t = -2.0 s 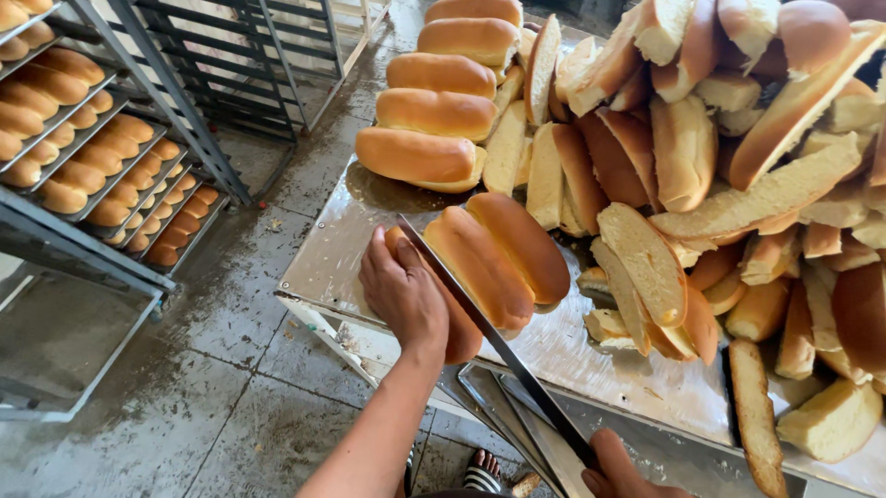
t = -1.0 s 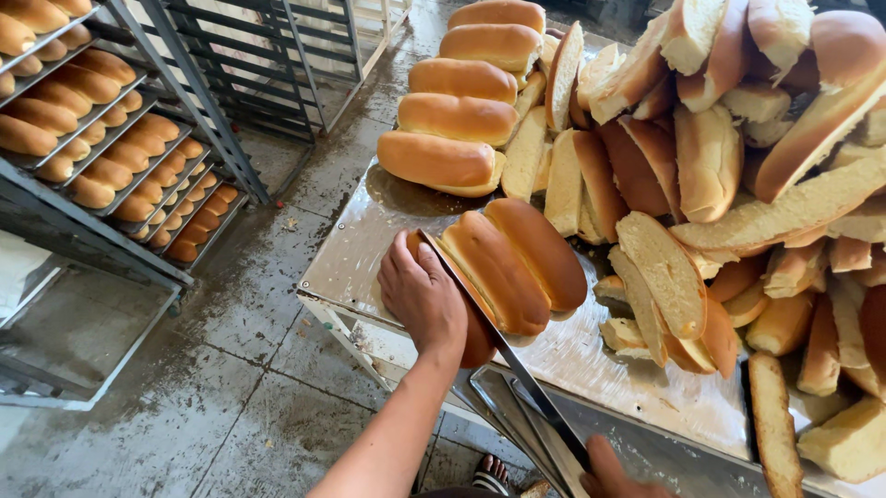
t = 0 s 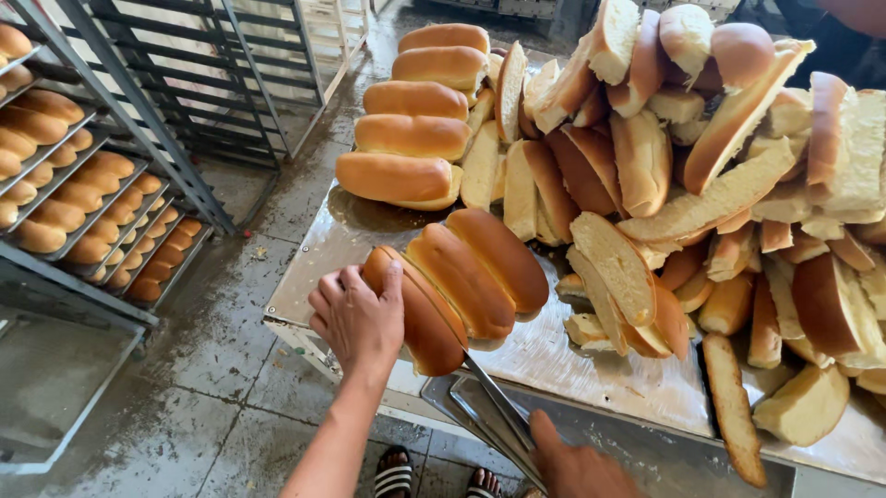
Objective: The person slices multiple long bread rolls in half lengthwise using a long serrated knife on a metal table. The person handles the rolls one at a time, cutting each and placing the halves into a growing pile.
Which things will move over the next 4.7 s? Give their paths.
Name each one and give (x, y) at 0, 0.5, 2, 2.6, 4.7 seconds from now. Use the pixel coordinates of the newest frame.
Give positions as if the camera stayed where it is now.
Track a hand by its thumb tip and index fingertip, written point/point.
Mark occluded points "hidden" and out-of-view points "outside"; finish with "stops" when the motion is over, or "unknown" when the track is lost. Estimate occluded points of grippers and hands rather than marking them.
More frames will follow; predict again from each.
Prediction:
long serrated bread knife: (479, 373) (485, 389) (429, 325) (418, 311) outside
long golden bread roll: (419, 313) (419, 322) (406, 304) (404, 302) outside
left hand: (396, 270)/(358, 271) (407, 275)/(359, 268) (365, 270)/(333, 252) (364, 268)/(334, 252) outside
right hand: (529, 454)/(534, 407) (540, 463)/(543, 418) (488, 409)/(492, 391) (484, 408)/(487, 382) outside

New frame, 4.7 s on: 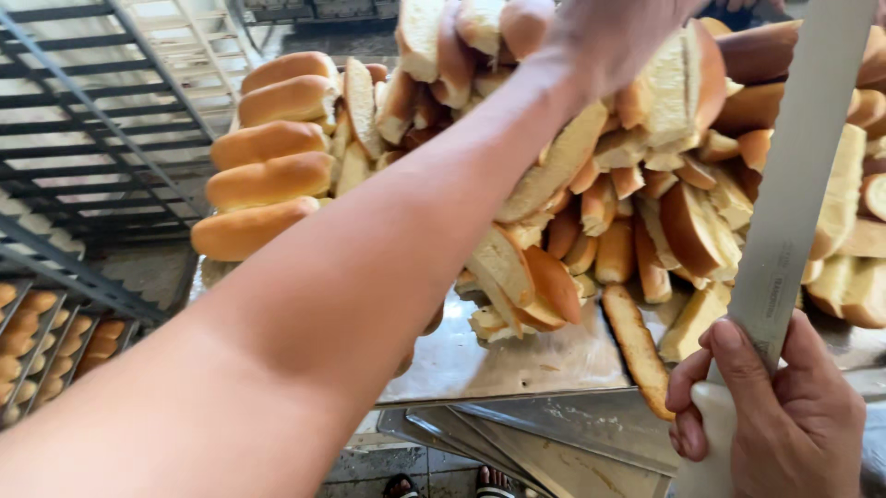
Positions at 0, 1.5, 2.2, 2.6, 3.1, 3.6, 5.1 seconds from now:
long serrated bread knife: (792, 194) (417, 361) (380, 345) (424, 365) (410, 386) (396, 390) (405, 392)
long golden bread roll: hidden (339, 352) (329, 361) (306, 355) (309, 358) (310, 360) (311, 369)
left hand: (638, 18)/outside (303, 316)/(271, 303) (313, 323)/(263, 309) (266, 311)/(240, 301) (258, 320)/(242, 313) (261, 322)/(241, 314) (255, 321)/(234, 323)
right hand: (726, 329)/(713, 331) (490, 424)/(484, 401) (444, 412)/(449, 393) (501, 455)/(505, 429) (487, 452)/(489, 419) (457, 442)/(465, 424) (471, 465)/(471, 420)

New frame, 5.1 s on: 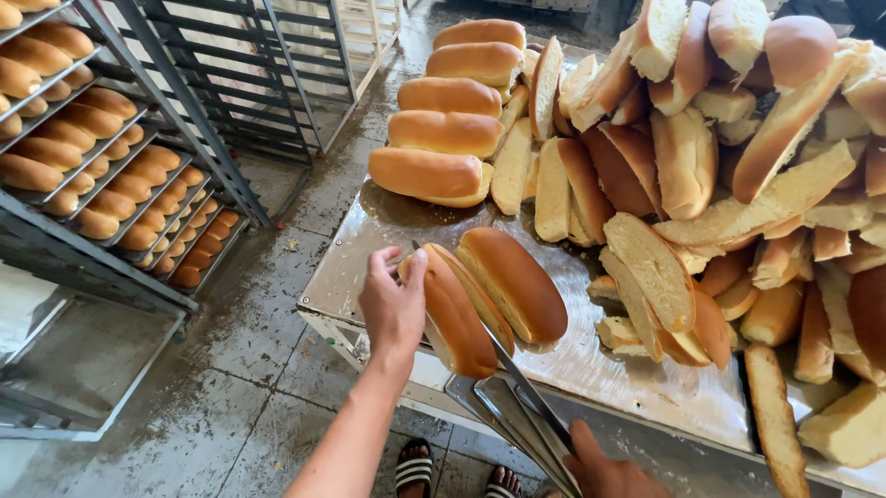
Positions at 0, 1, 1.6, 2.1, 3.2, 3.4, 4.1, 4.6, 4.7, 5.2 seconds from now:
long serrated bread knife: (509, 365) (530, 358) (530, 361) (477, 317) (467, 325) (477, 296) (761, 224) outside outside (700, 276)
long golden bread roll: (458, 311) (451, 291) (457, 293) (457, 285) (448, 288) (454, 289) (445, 240) outside outside hidden
long golden bread roll: (514, 285) (514, 285) (514, 285) (514, 285) (514, 285) (514, 285) (514, 285) (514, 285) (514, 285) (532, 280)
left hand: (424, 250)/(396, 247) (411, 246)/(388, 228) (423, 250)/(396, 229) (419, 251)/(396, 235) (412, 252)/(390, 236) (435, 241)/(388, 222) (427, 226)/(425, 204) outside outside (551, 247)/(495, 209)
right hand: (564, 458)/(571, 416) (606, 482)/(620, 455) (613, 474)/(626, 452) (534, 419)/(544, 393) (512, 402)/(517, 371) (525, 369)/(532, 386) (754, 389)/(740, 357) outside outside (743, 425)/(742, 418)

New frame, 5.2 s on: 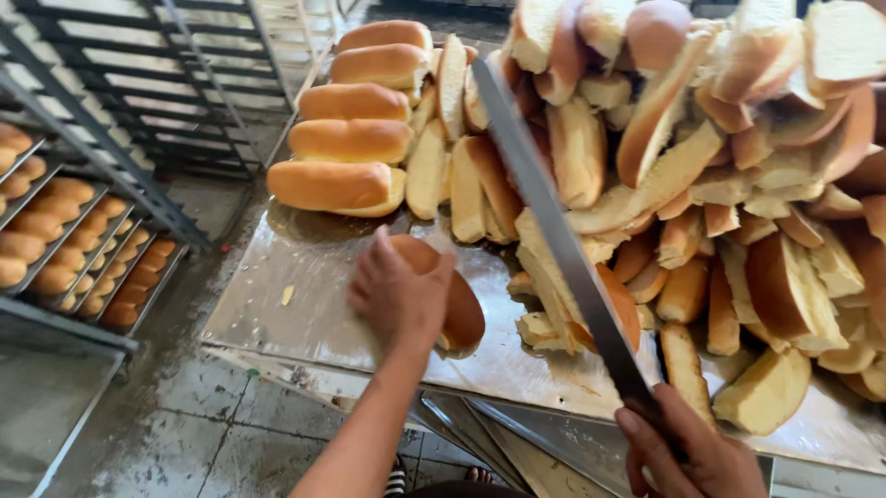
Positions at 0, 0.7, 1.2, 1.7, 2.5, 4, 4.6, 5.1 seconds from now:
long serrated bread knife: (579, 274) (475, 360) (425, 320) (442, 336) (452, 366) (431, 360) (374, 319) (358, 311)
long golden bread roll: (440, 292) (399, 315) (402, 316) (400, 315) (397, 316) (378, 317) (376, 316) (369, 313)
left hand: (442, 261)/(379, 230) (363, 274)/(320, 256) (364, 281)/(325, 260) (364, 280)/(328, 258) (370, 281)/(324, 268) (325, 274)/(296, 263) stops
right hand: (622, 418)/(624, 409) (551, 453)/(569, 447) (493, 396)/(505, 389) (499, 409)/(511, 400) (496, 431)/(511, 417) (502, 459)/(518, 439) (439, 405)/(450, 388) (409, 388)/(424, 384)

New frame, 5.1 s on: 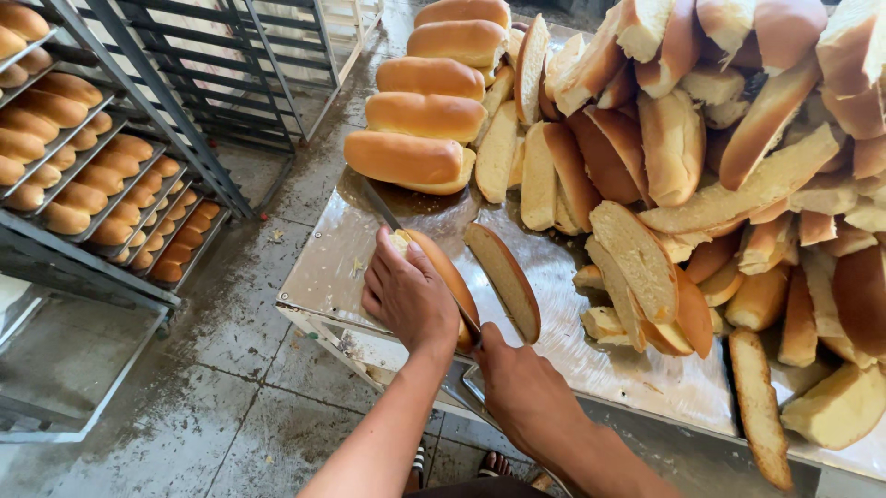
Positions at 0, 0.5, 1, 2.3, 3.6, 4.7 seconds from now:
long serrated bread knife: (438, 281) (476, 338) (537, 293) (851, 245) (536, 296) (456, 281)
long golden bread roll: (404, 156) (404, 156) (404, 156) (404, 156) (449, 279) (457, 287)
left hand: (412, 246)/(381, 228) (410, 245)/(380, 229) (434, 232)/(391, 215) unknown
right hand: (485, 363)/(497, 361) (524, 415)/(532, 400) (576, 395)/(569, 398) (789, 423)/(792, 413) (615, 427)/(612, 404) (526, 382)/(530, 364)

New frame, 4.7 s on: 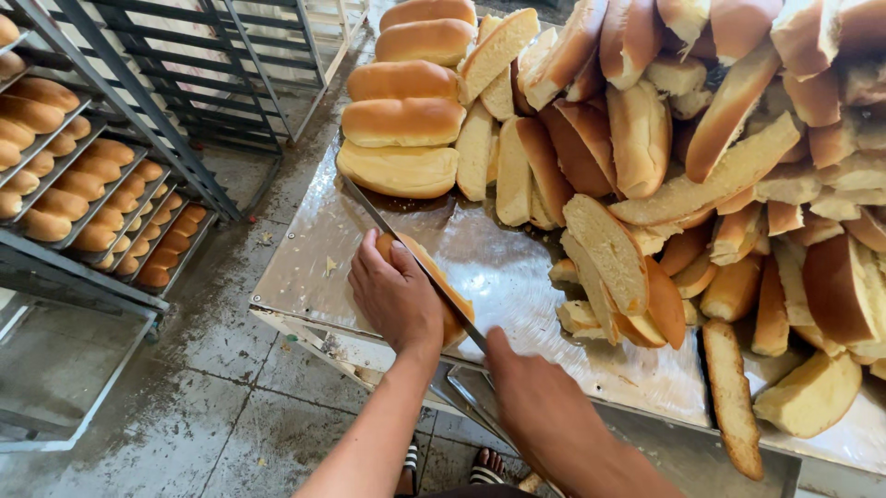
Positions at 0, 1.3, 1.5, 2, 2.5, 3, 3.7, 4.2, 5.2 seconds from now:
long serrated bread knife: (432, 281) (476, 339) (483, 330) (468, 333) (437, 314) (414, 290) (788, 206) (881, 225) (658, 193)
long golden bread roll: (429, 288) (389, 287) (410, 283) (421, 282) (417, 281) (418, 283) (578, 51) outside hidden
pair of joined bread rolls: (403, 104) (403, 104) (403, 104) (403, 104) (403, 104) (403, 104) (403, 104) (403, 104) (455, 15)
left hand: (395, 244)/(372, 232) (374, 237)/(334, 241) (379, 243)/(344, 241) (369, 233)/(353, 223) (368, 236)/(341, 221) (366, 242)/(334, 230) (603, 31)/outside unknown
right hand: (503, 380)/(507, 362) (552, 434)/(558, 400) (557, 431)/(573, 420) (547, 438)/(563, 414) (504, 408)/(513, 395) (464, 362)/(470, 370) (754, 372)/(729, 348) (805, 384)/(776, 366) (650, 344)/(640, 330)

